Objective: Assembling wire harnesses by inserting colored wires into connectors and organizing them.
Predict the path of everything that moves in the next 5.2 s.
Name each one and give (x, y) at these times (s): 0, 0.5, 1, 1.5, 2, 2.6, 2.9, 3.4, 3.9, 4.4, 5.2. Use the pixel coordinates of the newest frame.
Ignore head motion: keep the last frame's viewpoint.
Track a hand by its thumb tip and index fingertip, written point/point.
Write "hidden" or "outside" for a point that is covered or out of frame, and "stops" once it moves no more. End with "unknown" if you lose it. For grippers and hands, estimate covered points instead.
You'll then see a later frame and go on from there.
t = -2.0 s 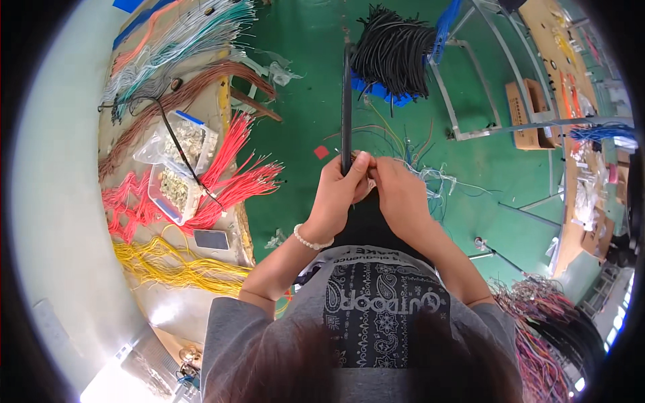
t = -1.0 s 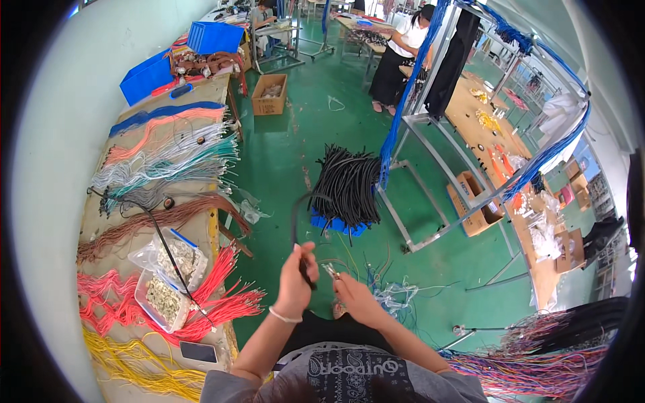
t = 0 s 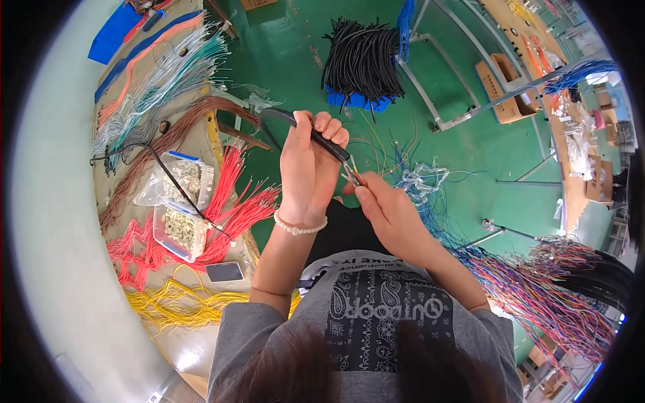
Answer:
black sleeve tube: (294, 120) (307, 125) (306, 132) (304, 132) (302, 130) (289, 132) (283, 132) (293, 119) (303, 113) (298, 104) (314, 107)
bundle of multicolored wires: (355, 177) (360, 179) (357, 185) (356, 189) (360, 179) (353, 180) (347, 179) (357, 181) (356, 191) (366, 173) (378, 168)
left hand: (298, 111)/(309, 119) (304, 111)/(315, 121) (304, 115)/(316, 126) (306, 116)/(317, 130) (305, 113)/(316, 127) (303, 124)/(319, 134) (294, 123)/(310, 130) (321, 127)/(331, 131) (306, 114)/(322, 119) (314, 98)/(324, 110) (336, 103)/(341, 122)
right hand: (363, 189)/(355, 193) (369, 183)/(348, 194) (363, 190)/(349, 196) (364, 191)/(353, 209) (364, 185)/(351, 200) (358, 178)/(350, 193) (356, 180)/(359, 205) (358, 179)/(357, 153) (361, 200)/(358, 195) (381, 192)/(379, 190) (389, 180)/(388, 179)

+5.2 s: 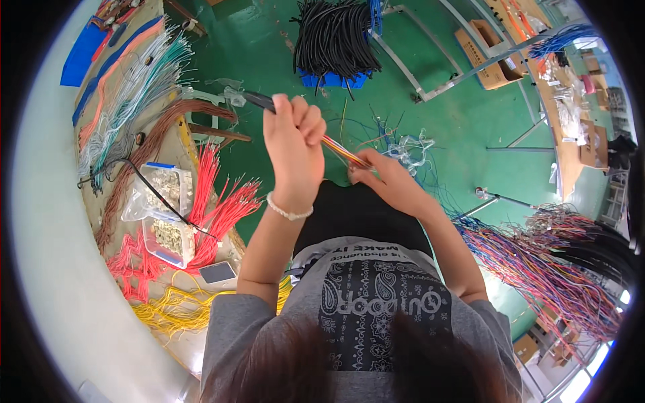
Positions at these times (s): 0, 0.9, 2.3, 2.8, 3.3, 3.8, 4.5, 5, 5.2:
black sleeve tube: (262, 102) (269, 113) (299, 133) (300, 132) (318, 126) (336, 119) (370, 204) (339, 217) (340, 203)
bundle of multicolored wires: (346, 154) (347, 158) (353, 170) (354, 161) (378, 162) (383, 152) (307, 157) (332, 167) (345, 182)
left hand: (285, 93)/(294, 113) (298, 108)/(308, 126) (315, 122)/(317, 145) (321, 123)/(328, 141) (358, 136)/(358, 148) (395, 170)/(389, 166) (363, 180)/(373, 192) (310, 232)/(308, 226) (180, 240)/(177, 237)
right hand: (358, 166)/(359, 164) (356, 165)/(357, 173) (364, 181)/(367, 179) (364, 175)/(370, 174) (373, 179)/(374, 172) (410, 121)/(382, 135) (372, 177)/(364, 179) (353, 177)/(355, 187) (366, 194)/(367, 202)

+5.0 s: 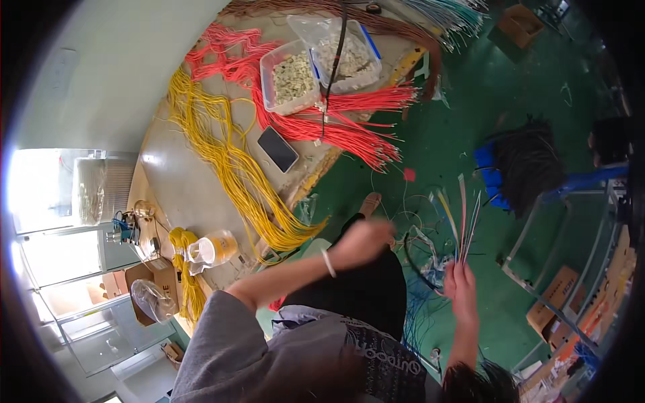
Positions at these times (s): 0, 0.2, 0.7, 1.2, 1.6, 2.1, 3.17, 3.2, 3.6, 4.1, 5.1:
black sleeve tube: (413, 264) (427, 259) hidden hidden hidden hidden hidden hidden hidden hidden hidden
bundle of multicolored wires: (460, 237) (451, 255) (410, 235) (397, 255) (404, 250) hidden (394, 266) (392, 270) (353, 279) (332, 270) (358, 252)
left hand: (384, 241)/(388, 234) (304, 95)/(303, 89) (307, 73)/(304, 67) (359, 55)/(356, 51) (354, 56)/(359, 53) (343, 32)/(349, 30) (356, 113)/(366, 109) (358, 139)/(368, 133) (337, 264)/(343, 261) (319, 251)/(319, 247) (330, 256)/(327, 256)
right hand: (460, 261)/(450, 266) (449, 281)/(440, 284) (404, 258)/(396, 259) (386, 276)/(379, 272) (389, 272)/(382, 268) unknown

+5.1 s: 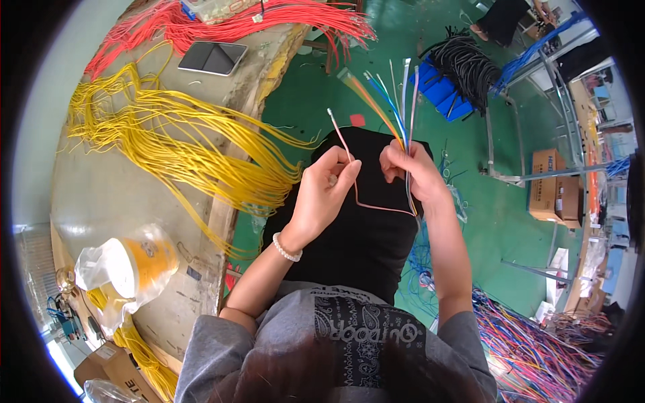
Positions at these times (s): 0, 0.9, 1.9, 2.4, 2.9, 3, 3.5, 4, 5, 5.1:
bundle of multicolored wires: (401, 131) (416, 135) (409, 149) (409, 152) (405, 155) (404, 160) (401, 161) (399, 137) (390, 143) (392, 145)
small white plastic connector: (332, 180) (355, 142) (367, 150) (363, 160) (371, 153) (370, 155) (369, 160) (317, 157) (344, 140) (344, 140)
white multi-pin plastic connector: hidden hidden (346, 149) (340, 145) (334, 141) (336, 144) (348, 161) hidden hidden hidden
left hand: (358, 165)/(351, 172) (364, 141)/(366, 131) (362, 142)/(355, 121) (372, 160)/(360, 114) (348, 135)/(359, 136) (356, 139)/(365, 143) (365, 158)/(364, 155) (316, 142)/(313, 147) (368, 131)/(366, 135) (366, 130)/(363, 135)
right hand: (390, 145)/(386, 157) (395, 150)/(393, 148) (386, 157)/(391, 163) (383, 160)/(382, 161) (384, 167)/(387, 167) (383, 170)/(386, 171) (379, 169)/(386, 175) (404, 142)/(388, 152) (402, 143)/(392, 150) (403, 141)/(393, 149)

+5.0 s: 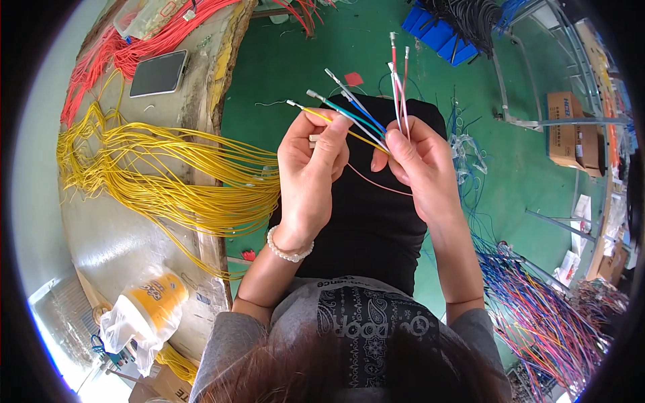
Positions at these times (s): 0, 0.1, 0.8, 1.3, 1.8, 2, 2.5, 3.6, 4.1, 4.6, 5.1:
bundle of multicolored wires: (378, 131) (381, 133) (373, 132) (384, 149) (375, 139) (374, 137) (339, 134) (332, 128) (339, 126) (334, 124) (334, 130)
small white plastic connector: (314, 141) (314, 141) (313, 136) (312, 133) (298, 141) (297, 138) (281, 131) hidden hidden hidden hidden
left hand: (343, 122)/(342, 127) (340, 121)/(339, 126) (323, 111)/(334, 113) (343, 116)/(344, 113) (321, 117)/(323, 126) (320, 114)/(323, 119) (296, 111)/(296, 115) (294, 117)/(303, 115) (279, 126)/(281, 120) (312, 116)/(329, 114) (318, 118)/(334, 115)
right hand: (393, 129)/(383, 135) (395, 125)/(383, 135) (386, 128)/(382, 135) (406, 134)/(390, 145) (398, 123)/(391, 135) (397, 121)/(391, 134) (346, 116)/(341, 124) (335, 132)/(338, 127) (335, 122)/(334, 120) (331, 132)/(328, 123) (342, 131)/(340, 133)

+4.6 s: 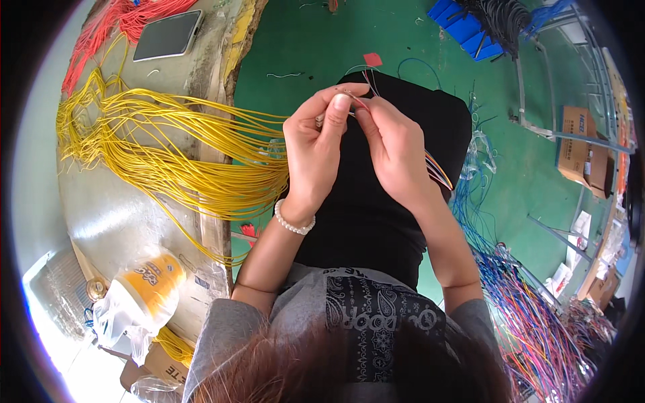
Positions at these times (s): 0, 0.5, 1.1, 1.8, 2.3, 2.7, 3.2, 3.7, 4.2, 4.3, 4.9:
bundle of multicolored wires: (365, 106) (367, 113) (388, 120) (389, 125) (394, 132) (387, 131) (389, 133) (383, 130) stops
white multi-pin plastic connector: (321, 120) (326, 121) (350, 116) (335, 135) (359, 126) (355, 122) (358, 127) (360, 123) (359, 126) stops
left hand: (343, 95)/(361, 95) (353, 98)/(369, 97) (323, 95)/(359, 107) (359, 115)/(361, 109) (354, 110)/(358, 112) (340, 106)/(349, 105) (358, 119)/(354, 115) (355, 112)/(353, 110) (356, 114)/(356, 101) (357, 115)/(356, 102) (347, 109)/(346, 94)
right hand: (360, 114)/(357, 103) (377, 116)/(372, 117) (392, 131)/(397, 123) (394, 139)/(402, 136) (394, 143)/(402, 146) (385, 149)/(397, 155) (386, 152)/(398, 157) (382, 138)/(381, 141) (388, 134)/(388, 134) (385, 137)/(386, 135) (390, 143)/(393, 137)

